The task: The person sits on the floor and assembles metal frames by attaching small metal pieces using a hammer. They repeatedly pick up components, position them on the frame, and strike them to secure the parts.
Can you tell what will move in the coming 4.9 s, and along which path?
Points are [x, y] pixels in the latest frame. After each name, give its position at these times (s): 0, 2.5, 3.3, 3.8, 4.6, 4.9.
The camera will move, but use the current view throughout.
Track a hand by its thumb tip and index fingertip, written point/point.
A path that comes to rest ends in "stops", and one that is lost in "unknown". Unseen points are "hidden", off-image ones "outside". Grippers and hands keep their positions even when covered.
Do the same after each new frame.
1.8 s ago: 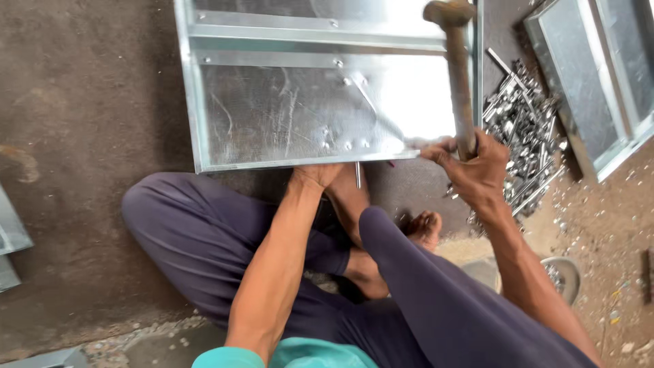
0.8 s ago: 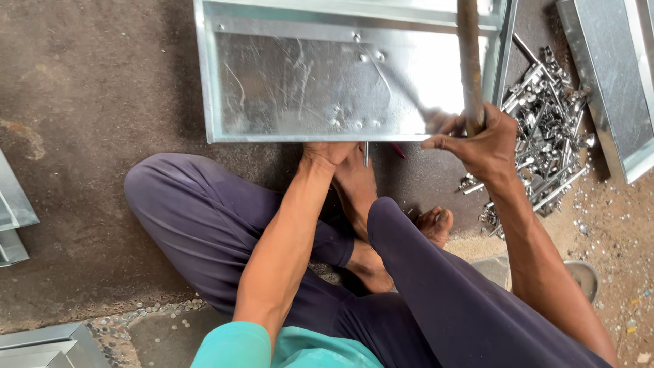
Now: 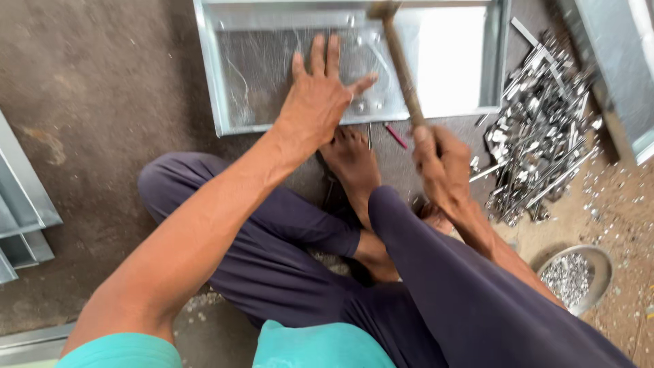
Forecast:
ribbed galvanized metal panel: [618, 66] [618, 66] [618, 66] outside outside outside
wooden-handled hammer: [401, 72] [540, 98] stops
gray steel block: hidden [346, 254] [346, 254] [346, 254] [353, 89] [350, 86]
right hand: [418, 134]/[411, 149] [236, 231]/[242, 213] [240, 234]/[240, 215] outside [330, 122]/[337, 103] [439, 1]/[441, 14]

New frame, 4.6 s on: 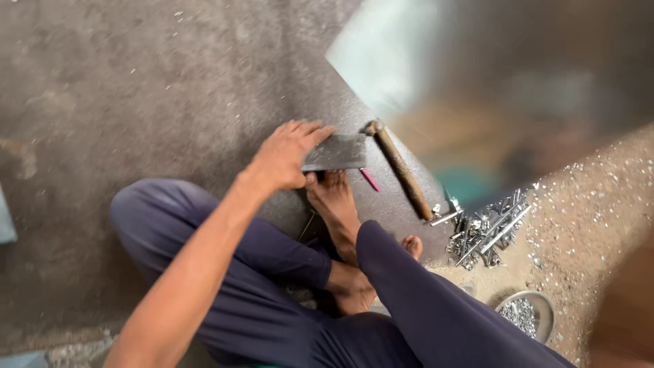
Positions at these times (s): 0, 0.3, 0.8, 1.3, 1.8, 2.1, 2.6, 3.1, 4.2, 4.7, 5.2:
ribbed galvanized metal panel: [501, 82] [340, 69] [313, 100] [324, 88] stops
wooden-handled hammer: [396, 169] [396, 169] [396, 169] [396, 169] [396, 169] [396, 169] [477, 187] [498, 219] [444, 257] stops
small metal saddle clip: hidden hidden hidden hidden hidden hidden hidden [429, 173] [451, 212] [344, 126] [318, 149]
small metal saddle clip: hidden hidden hidden hidden hidden hidden hidden hidden hidden [387, 101] [334, 110]
left hand: [307, 178]/[333, 131] [282, 157]/[269, 132] [245, 153]/[233, 137] [417, 191]/[413, 186] [445, 186]/[448, 183] [435, 169]/[437, 172] [419, 179]/[423, 161] [425, 177]/[429, 161] [462, 227]/[465, 214] [365, 131]/[375, 98] [436, 180]/[420, 160]
right hand: [314, 175]/[321, 158] [403, 90]/[405, 99] [395, 153]/[391, 160] [476, 196]/[478, 192] [478, 152]/[484, 153] [468, 167]/[471, 166] [447, 219]/[453, 214] [463, 249]/[461, 244] [482, 217]/[485, 213] [490, 170]/[493, 189] [474, 198]/[478, 194]

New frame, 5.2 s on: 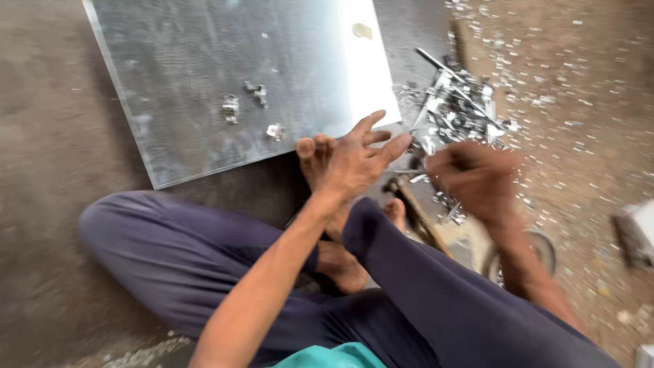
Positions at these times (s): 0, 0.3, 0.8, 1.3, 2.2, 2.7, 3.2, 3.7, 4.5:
metal latch rod with hasp plate: [421, 172] [348, 152] [373, 120] [387, 128] [359, 102] [356, 153] [319, 192] [319, 198] [334, 125]
small metal saddle clip: [275, 131] [275, 131] [285, 212] [249, 158] [278, 100] [280, 100] [312, 207] [313, 210] [348, 107]
small metal saddle clip: [255, 93] [255, 93] [255, 93] [255, 93] [255, 93] [276, 110] [293, 124] [290, 144] [307, 121]
left hand: [400, 141]/[385, 122] [354, 150]/[362, 133] [291, 211]/[285, 195] [258, 158]/[255, 140] [282, 116]/[273, 101] [293, 102]/[286, 91] [289, 126]/[295, 111] [284, 148]/[271, 119] [273, 131]/[274, 128]
right hand: [441, 154]/[446, 149] [376, 158]/[386, 131] [395, 126]/[386, 149] [400, 136]/[391, 160] [361, 126]/[350, 118] [380, 155]/[367, 153] [341, 185]/[348, 198] [343, 189]/[334, 190] [340, 150]/[330, 143]

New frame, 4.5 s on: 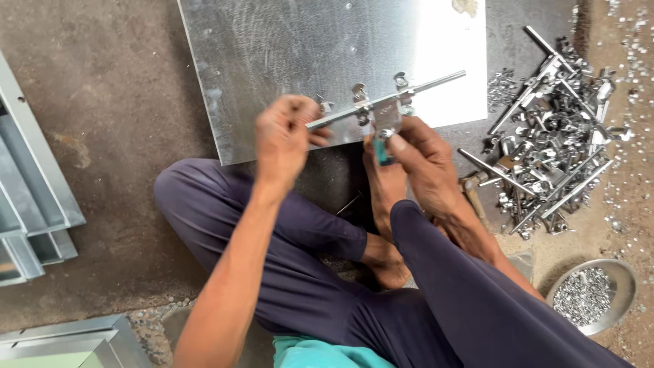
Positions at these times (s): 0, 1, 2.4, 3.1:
metal latch rod with hasp plate: [386, 110] [344, 98] [348, 106] [353, 106]
small metal saddle clip: [404, 92] [334, 75] hidden [334, 51]
small metal saddle clip: [361, 104] hidden [340, 118] [341, 120]
left hand: [318, 109]/[319, 106] [327, 123]/[328, 110] [338, 59]/[325, 46] [343, 105]/[328, 35]
right hand: [391, 139]/[379, 130] [370, 112]/[360, 91] [375, 117]/[361, 94] [418, 147]/[423, 136]

